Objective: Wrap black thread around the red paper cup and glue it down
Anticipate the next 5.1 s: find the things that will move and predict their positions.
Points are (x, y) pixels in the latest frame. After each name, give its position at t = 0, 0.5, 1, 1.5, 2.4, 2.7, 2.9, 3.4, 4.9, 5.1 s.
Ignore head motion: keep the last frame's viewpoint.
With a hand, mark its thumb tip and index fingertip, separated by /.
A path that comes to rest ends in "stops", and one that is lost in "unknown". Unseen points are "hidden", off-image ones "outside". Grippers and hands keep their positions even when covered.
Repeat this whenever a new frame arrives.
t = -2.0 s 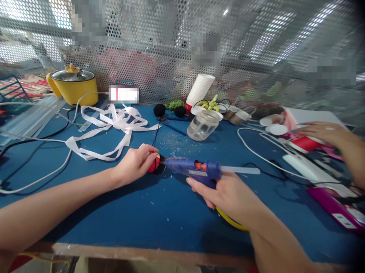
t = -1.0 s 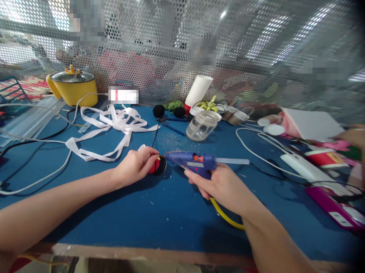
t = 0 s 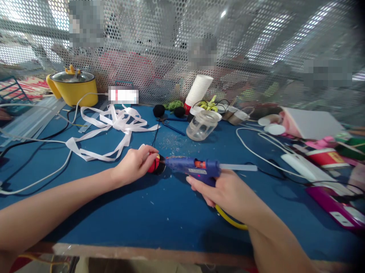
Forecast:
red paper cup: (155, 164) (155, 163) (155, 164) (155, 164) (156, 165) (160, 170) (162, 174) (156, 169) (162, 177) (162, 177)
blue hot glue gun: (197, 167) (211, 149) (226, 110) (221, 118) (222, 119) stops
black thread: (155, 137) (155, 137) (155, 137) (155, 137) (155, 137) (155, 137) (161, 141) (176, 137) (170, 141) (170, 142)
left hand: (155, 155)/(157, 153) (154, 155)/(156, 153) (154, 155)/(158, 154) (155, 155)/(158, 154) (154, 155)/(158, 154) (158, 164)/(163, 162) (160, 171)/(166, 171) (158, 155)/(160, 156) (162, 166)/(163, 166) (161, 166)/(163, 167)
right hand: (185, 178)/(200, 193) (199, 161)/(204, 167) (219, 112)/(219, 119) (233, 110)/(217, 127) (229, 116)/(232, 118) (167, 145)/(167, 161) (157, 150)/(157, 157) (174, 144)/(174, 149) (167, 147)/(169, 155) (166, 148)/(168, 157)

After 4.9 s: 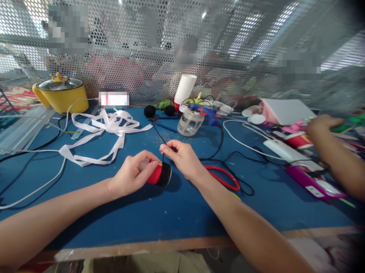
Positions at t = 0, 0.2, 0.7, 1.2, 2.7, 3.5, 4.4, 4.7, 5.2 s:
red paper cup: (157, 174) (157, 174) (157, 173) (156, 173) (151, 168) (152, 167) (151, 164) (149, 162) (147, 162)
blue hot glue gun: (207, 114) (207, 114) (207, 114) (207, 114) (207, 114) (207, 114) (215, 101) (204, 125) (185, 155)
black thread: (161, 139) (161, 139) (159, 142) (157, 142) (152, 137) (148, 138) stops
left hand: (156, 163)/(158, 163) (155, 163)/(158, 164) (154, 164)/(157, 164) (153, 163)/(157, 160) (158, 155)/(159, 159) (157, 154)/(157, 159) (151, 154)/(152, 158) (149, 153)/(149, 156) (148, 149)/(146, 154)
right hand: (159, 145)/(162, 152) (159, 146)/(161, 154) (156, 150)/(161, 158) (153, 153)/(159, 160) (158, 128)/(150, 140) (161, 103)/(163, 107) (209, 112)/(209, 113) (196, 139)/(192, 137) (177, 163)/(187, 176)

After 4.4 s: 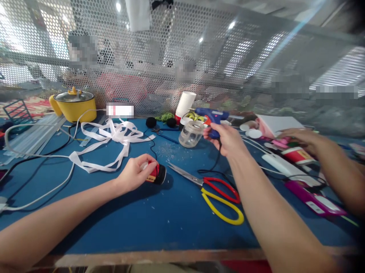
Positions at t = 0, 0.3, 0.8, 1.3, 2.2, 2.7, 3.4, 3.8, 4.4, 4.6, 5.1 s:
blue hot glue gun: (213, 118) (204, 138) (187, 165) (186, 167) (185, 171) (186, 172) (185, 167) stops
right hand: (208, 127)/(208, 128) (197, 150)/(193, 149) (179, 173)/(189, 186) (178, 174)/(189, 187) (178, 181)/(190, 193) (179, 181)/(187, 191) (178, 174)/(182, 182) (178, 175)/(183, 182) (178, 175)/(183, 182) (178, 177)/(184, 185) (178, 177)/(189, 189)

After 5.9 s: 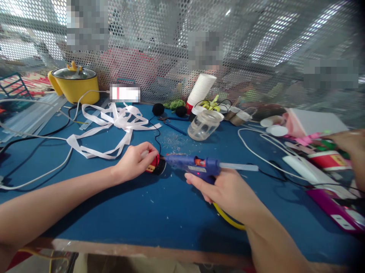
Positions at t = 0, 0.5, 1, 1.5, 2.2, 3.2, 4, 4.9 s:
red paper cup: (154, 165) (155, 164) (155, 165) (155, 165) (154, 165) (155, 163) (163, 174) (158, 175)
blue hot glue gun: (197, 165) (194, 159) (197, 162) (198, 163) (198, 169) (223, 118) stops
black thread: (157, 138) (157, 138) (157, 138) (157, 138) (157, 138) (157, 138) (157, 138) (172, 143)
left hand: (155, 152)/(154, 156) (157, 156)/(156, 158) (156, 155)/(156, 158) (156, 155)/(156, 158) (156, 154)/(155, 157) (155, 154)/(155, 157) (162, 174)/(167, 174) (165, 161)/(161, 165)
right hand: (186, 173)/(189, 181) (184, 168)/(189, 179) (185, 169)/(193, 182) (187, 171)/(194, 184) (185, 177)/(198, 192) (220, 111)/(217, 117) unknown

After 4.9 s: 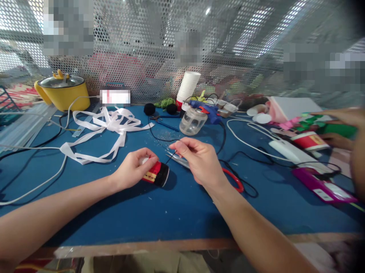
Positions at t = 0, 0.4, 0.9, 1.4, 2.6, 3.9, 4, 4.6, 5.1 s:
red paper cup: (154, 172) (154, 174) (158, 177) (159, 177) (157, 175) (151, 153) (149, 156) (151, 160) (150, 160)
black thread: (164, 140) (165, 141) (160, 148) (158, 153) (154, 146) (152, 135) stops
left hand: (159, 159)/(156, 163) (159, 160)/(156, 165) (161, 167)/(160, 171) (160, 167)/(161, 168) (158, 166)/(159, 166) (150, 145)/(149, 137) (150, 143)/(151, 140) (152, 149)/(154, 152) (150, 151)/(151, 154)
right hand: (173, 142)/(170, 148) (175, 141)/(172, 148) (168, 142)/(166, 149) (163, 147)/(162, 154) (156, 154)/(161, 164) (160, 154)/(169, 159) (158, 157)/(168, 162) (161, 151)/(166, 159) (211, 107)/(215, 113)

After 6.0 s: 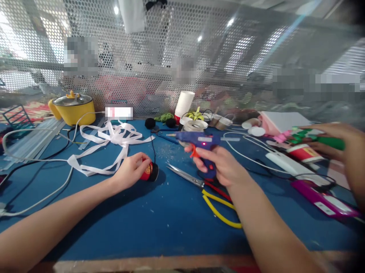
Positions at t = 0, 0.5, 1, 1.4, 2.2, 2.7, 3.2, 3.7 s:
blue hot glue gun: (200, 143) (185, 167) (182, 171) (182, 172) stops
right hand: (193, 148)/(189, 149) (176, 175)/(181, 185) (176, 179)/(186, 194) (176, 181)/(181, 188) (177, 181)/(181, 188) (177, 183)/(180, 189) (176, 184)/(176, 188) (179, 181)/(181, 192)

